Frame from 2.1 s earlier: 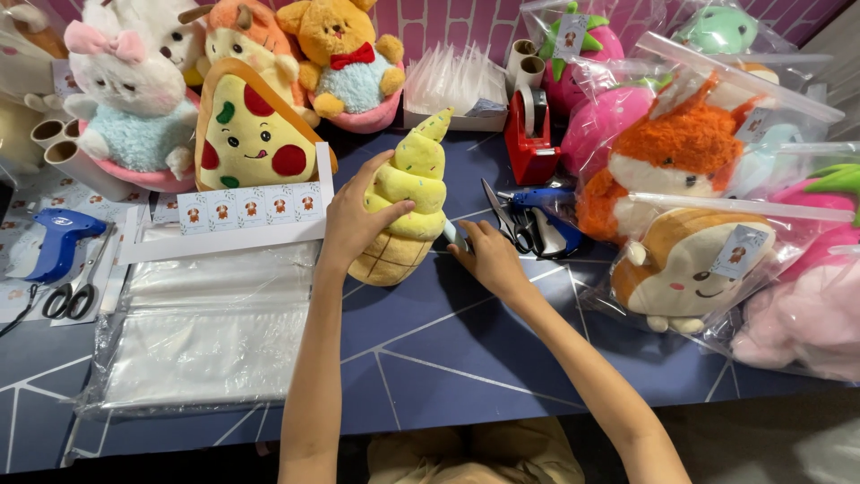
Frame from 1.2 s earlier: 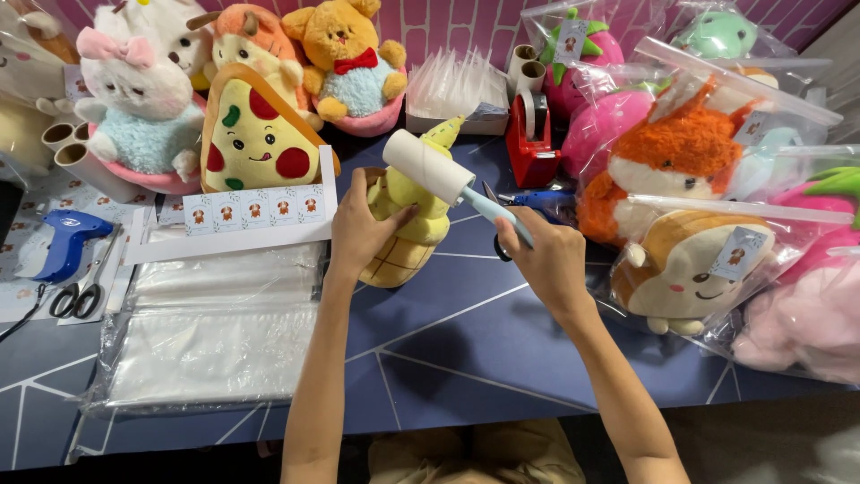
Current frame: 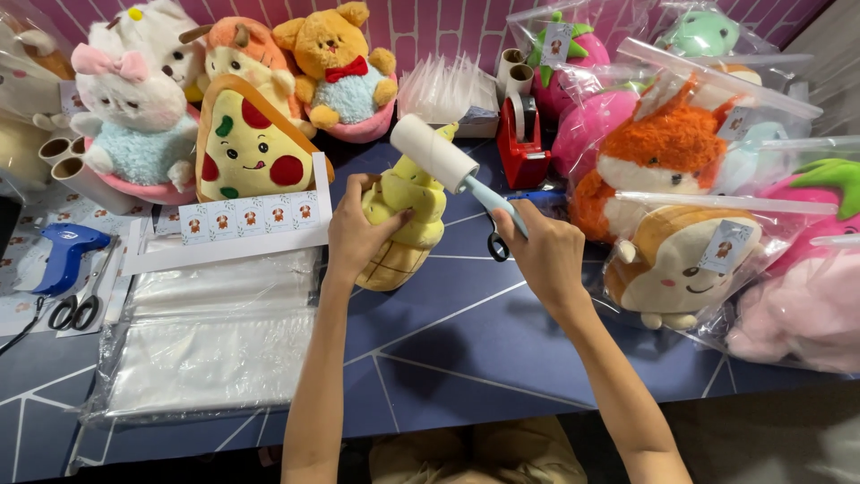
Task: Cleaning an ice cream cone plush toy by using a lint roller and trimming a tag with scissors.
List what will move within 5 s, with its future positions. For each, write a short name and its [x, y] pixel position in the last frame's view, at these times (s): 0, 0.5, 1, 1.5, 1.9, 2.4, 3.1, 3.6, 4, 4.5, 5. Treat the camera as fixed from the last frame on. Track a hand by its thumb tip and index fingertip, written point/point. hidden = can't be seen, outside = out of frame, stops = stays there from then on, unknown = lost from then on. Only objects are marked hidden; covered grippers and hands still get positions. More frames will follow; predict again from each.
yellow ice cream cone plush toy: [404, 218] [404, 217] [401, 217] [399, 211] [410, 207] [405, 200] [416, 190] [415, 191] [414, 207] stops
lint roller with light blue handle: [458, 175] [464, 164] [452, 181] [447, 183] [442, 199] [454, 198] [430, 237] [433, 234] [469, 198] [482, 189] [486, 190]
left hand: [416, 212]/[377, 180] [413, 213]/[377, 180] [409, 209]/[373, 179] [398, 198]/[367, 171] [436, 251]/[379, 189] [405, 237]/[366, 202] [404, 245]/[362, 194] [419, 254]/[361, 195] [397, 232]/[365, 207] [393, 229]/[370, 222] [421, 260]/[389, 201]
right hand: [495, 212]/[510, 218] [494, 207]/[508, 213] [486, 225]/[496, 228] [484, 222]/[490, 225] [477, 233]/[484, 236] [482, 246]/[485, 237] [462, 266]/[473, 258] [465, 263]/[478, 258] [488, 241]/[496, 244] [501, 229]/[504, 243] [502, 232]/[505, 243]

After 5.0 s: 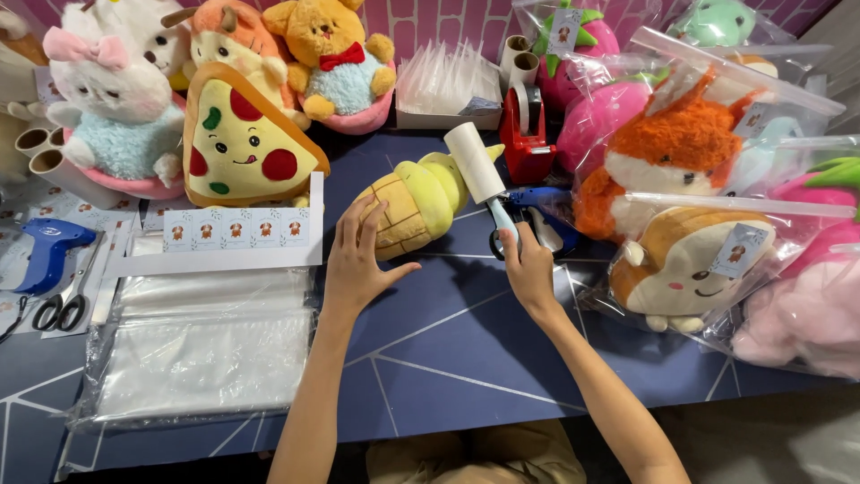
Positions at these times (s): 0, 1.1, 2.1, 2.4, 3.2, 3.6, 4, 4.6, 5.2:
lint roller with light blue handle: [486, 188] [474, 194] [510, 178] [480, 192] [536, 167] [463, 206] [514, 177] [506, 179] [487, 188]
left hand: [419, 262]/[385, 202] [395, 245]/[366, 196] [393, 252]/[370, 209] [388, 251]/[366, 205] [392, 241]/[364, 203] [389, 239]/[361, 203] [392, 239]/[363, 201] [393, 237]/[363, 196] [400, 236]/[381, 196]
right hand: [503, 233]/[506, 243] [493, 241]/[501, 248] [522, 221]/[526, 237] [503, 231]/[511, 243] [548, 212]/[539, 226] [488, 246]/[496, 251] [523, 221]/[519, 235] [521, 223]/[522, 233] [502, 232]/[503, 244]

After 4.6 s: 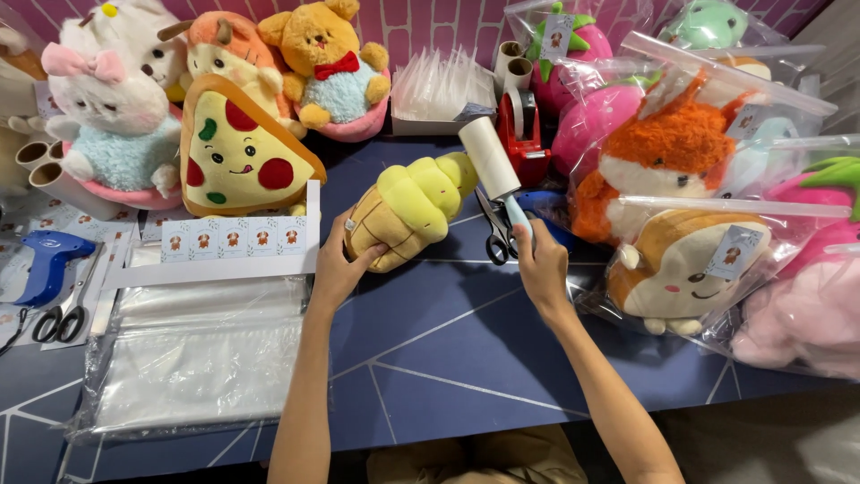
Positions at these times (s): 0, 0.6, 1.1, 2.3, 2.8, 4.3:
lint roller with light blue handle: [501, 183] [483, 192] [467, 200] [473, 197] stops
left hand: [389, 243]/[359, 202] [396, 242]/[377, 202] [380, 253]/[370, 204] [386, 246]/[370, 201] [376, 253]/[362, 205] [383, 242]/[355, 210]
right hand: [517, 227]/[518, 236] [498, 236]/[500, 247] [483, 242]/[495, 244] [489, 243]/[496, 246] stops

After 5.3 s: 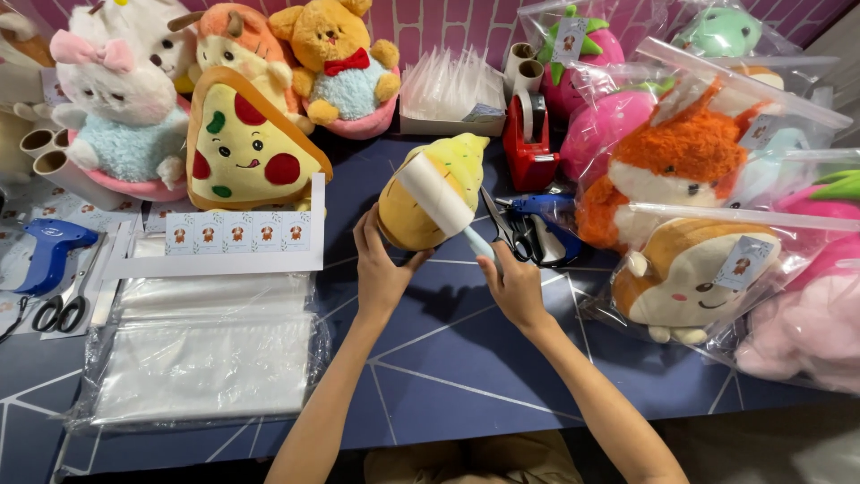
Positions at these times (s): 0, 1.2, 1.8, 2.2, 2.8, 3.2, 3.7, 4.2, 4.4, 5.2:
yellow ice cream cone plush toy: [430, 192] [428, 197] [420, 191] [410, 196] [414, 200] [411, 198] stops
lint roller with light blue handle: [454, 216] [447, 227] [444, 226] [440, 235] [426, 240] [414, 256] [424, 245] [443, 228] [476, 205] [454, 225]
left hand: [431, 251]/[374, 205] [407, 248]/[375, 221] [399, 242]/[373, 226] [394, 237]/[363, 223] [387, 232]/[366, 233] [378, 230]/[353, 208] [370, 221]/[354, 214] [377, 218]/[357, 213] [381, 218]/[355, 210] [393, 243]/[367, 202]
right hand: [481, 260]/[488, 259] [476, 263]/[489, 265] [471, 262]/[482, 273] [466, 273]/[478, 274] [460, 272]/[473, 275] [449, 286]/[465, 284] [453, 279]/[471, 277] [469, 266]/[482, 271] [491, 251]/[495, 262] [479, 261]/[491, 268]

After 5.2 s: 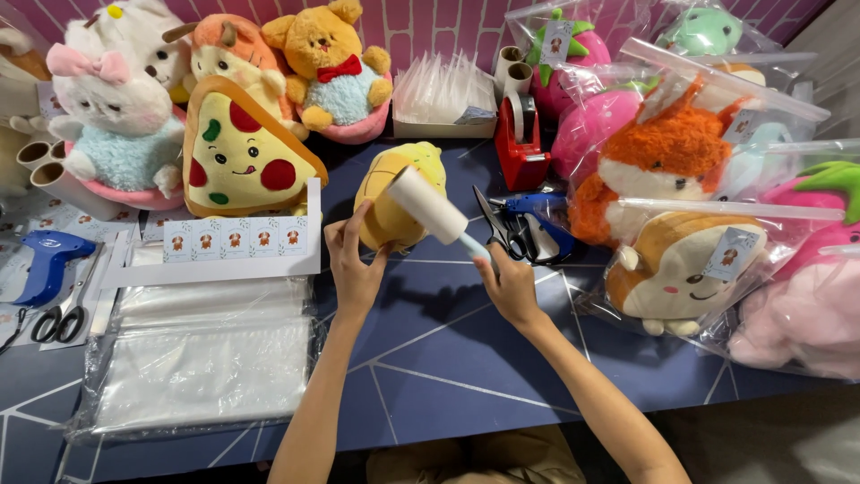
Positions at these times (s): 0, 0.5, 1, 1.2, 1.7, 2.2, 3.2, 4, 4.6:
lint roller with light blue handle: [449, 225] [459, 222] [470, 207] [451, 240] [457, 234] [468, 215] [476, 211] [440, 248] [447, 235]
left hand: [390, 243]/[363, 203] [391, 243]/[370, 210] [385, 243]/[391, 217] [381, 239]/[387, 220] [378, 238]/[393, 228] [384, 239]/[402, 230] [365, 240]/[378, 207] [386, 244]/[347, 204] [391, 247]/[369, 209]
right hand: [475, 259]/[487, 266] [484, 255]/[493, 258] [492, 245]/[499, 254] [481, 263]/[491, 262] [487, 253]/[499, 261] [495, 241]/[505, 259] [503, 238]/[513, 258] [472, 261]/[489, 275] [477, 256]/[488, 270]

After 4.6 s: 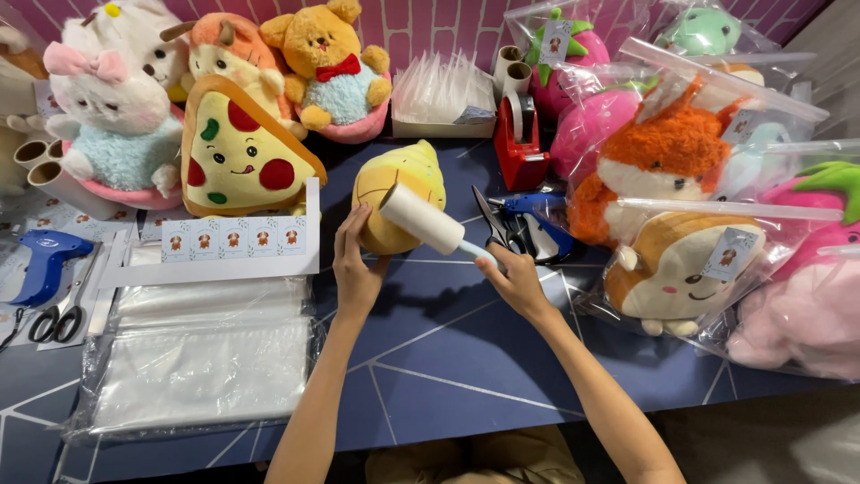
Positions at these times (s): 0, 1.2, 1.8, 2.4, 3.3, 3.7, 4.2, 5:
yellow ice cream cone plush toy: [399, 195] [406, 196] [411, 199] [401, 195] [404, 188] [419, 171] [428, 163] [469, 167]
lint roller with light blue handle: [446, 235] [448, 230] [475, 202] [457, 228] [466, 222] [491, 199] stops
left hand: [391, 247]/[369, 209] [392, 248]/[384, 211] [395, 252]/[393, 213] [388, 240]/[396, 217] [406, 227]/[395, 185] [426, 208]/[418, 165] [439, 215]/[431, 160] [451, 207]/[439, 167]
right hand: [476, 256]/[487, 270] [478, 250]/[490, 267] [498, 235]/[504, 258] [485, 249]/[501, 268] [494, 253]/[501, 267] [510, 241]/[508, 259] [512, 235]/[511, 256] [511, 234]/[518, 249]

